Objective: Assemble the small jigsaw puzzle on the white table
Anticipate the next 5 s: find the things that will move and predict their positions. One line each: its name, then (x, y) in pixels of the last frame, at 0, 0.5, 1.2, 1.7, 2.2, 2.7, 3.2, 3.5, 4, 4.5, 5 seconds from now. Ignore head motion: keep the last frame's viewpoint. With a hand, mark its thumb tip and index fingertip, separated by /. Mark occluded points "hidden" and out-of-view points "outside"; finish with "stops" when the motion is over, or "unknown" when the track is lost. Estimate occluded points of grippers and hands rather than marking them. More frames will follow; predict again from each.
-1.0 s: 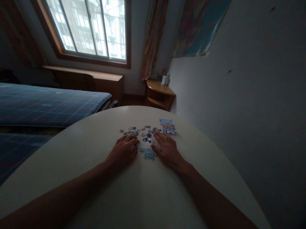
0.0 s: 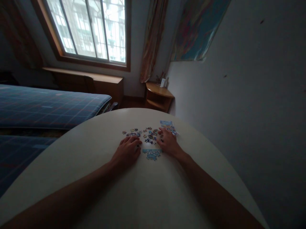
small bluish jigsaw piece: hidden (157, 134) (152, 149) (148, 148) (150, 148) (151, 148) (150, 150) (148, 150) hidden hidden hidden
left hand: (139, 147)/(142, 144) (140, 147)/(144, 146) (148, 151)/(150, 150) (145, 149)/(146, 150) (146, 151)/(148, 147) (146, 150)/(148, 148) (147, 152)/(146, 151) (146, 151)/(145, 151) (152, 166)/(157, 157) (146, 159)/(151, 156) (146, 160)/(151, 158)
right hand: (157, 138)/(158, 128) (156, 135)/(157, 134) (152, 149)/(152, 151) (150, 150)/(148, 145) (152, 149)/(152, 147) (151, 150)/(152, 146) (151, 150)/(151, 147) (151, 151)/(148, 149) (160, 144)/(157, 144) (159, 151)/(155, 150) (157, 150)/(154, 147)

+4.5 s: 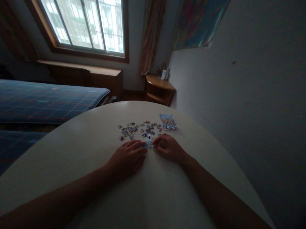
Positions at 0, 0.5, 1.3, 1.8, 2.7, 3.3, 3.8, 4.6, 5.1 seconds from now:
left hand: (143, 155)/(148, 152) (143, 156)/(148, 154) (143, 156)/(148, 153) (143, 157)/(148, 154) (143, 157)/(149, 154) (143, 157)/(149, 154) (143, 157)/(149, 154) (143, 157)/(151, 151) (131, 141)/(133, 135)
right hand: (157, 147)/(153, 145) (156, 145)/(152, 142) (155, 144)/(151, 138) (153, 147)/(152, 138) (155, 144)/(151, 135) (155, 142)/(152, 136) (153, 145)/(152, 139) (153, 145)/(153, 143) (155, 143)/(154, 141)

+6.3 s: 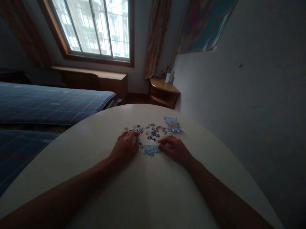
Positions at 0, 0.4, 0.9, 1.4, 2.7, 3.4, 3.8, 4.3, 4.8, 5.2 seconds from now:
small light blue jigsaw piece: hidden hidden hidden hidden (140, 141) (146, 148) (146, 148) (145, 148) (145, 151) (145, 151)
left hand: (136, 142)/(139, 135) (132, 142)/(139, 136) (135, 141)/(138, 135) (137, 140)/(140, 136) (138, 141)/(140, 142) (146, 150)/(145, 149) (145, 150)/(146, 148) (143, 150)/(144, 148) (144, 152)/(145, 151) (143, 153)/(144, 153)
right hand: (160, 146)/(158, 143) (156, 152)/(155, 145) (156, 154)/(156, 147) (157, 151)/(156, 147) stops

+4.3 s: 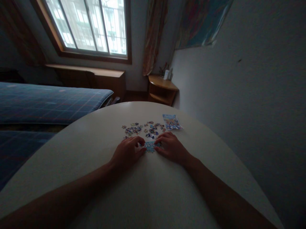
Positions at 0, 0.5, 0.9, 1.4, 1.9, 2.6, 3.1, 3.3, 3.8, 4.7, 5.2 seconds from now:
left hand: (142, 148)/(143, 146) (142, 150)/(144, 149) (142, 150)/(143, 150) (143, 156)/(143, 152) (148, 163)/(145, 157) (148, 166)/(146, 155) (148, 166)/(145, 155) (149, 167)/(146, 153) (149, 167)/(145, 155) (149, 168)/(145, 153) (149, 167)/(145, 152)
right hand: (155, 148)/(155, 145) (156, 148)/(153, 144) (156, 148)/(153, 144) (156, 148)/(154, 145) (154, 152)/(151, 148) (149, 158)/(142, 149) (148, 160)/(143, 146) (150, 160)/(143, 145) (152, 154)/(146, 142) (162, 146)/(160, 148) (161, 145)/(159, 147)

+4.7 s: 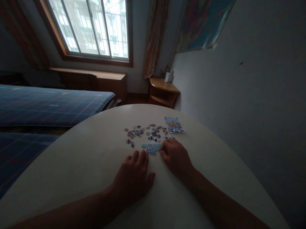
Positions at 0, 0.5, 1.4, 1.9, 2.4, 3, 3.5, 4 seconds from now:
left hand: (151, 172)/(147, 156) (152, 171)/(147, 155) (152, 171)/(148, 156) (151, 172)/(148, 156) (152, 175)/(158, 152) (154, 176)/(159, 153) stops
right hand: (164, 150)/(162, 151) (164, 149)/(161, 150) (167, 147)/(163, 149) (167, 146)/(163, 144) (162, 148)/(163, 145) (163, 146)/(161, 145) (162, 147)/(157, 145) (170, 143)/(164, 139)

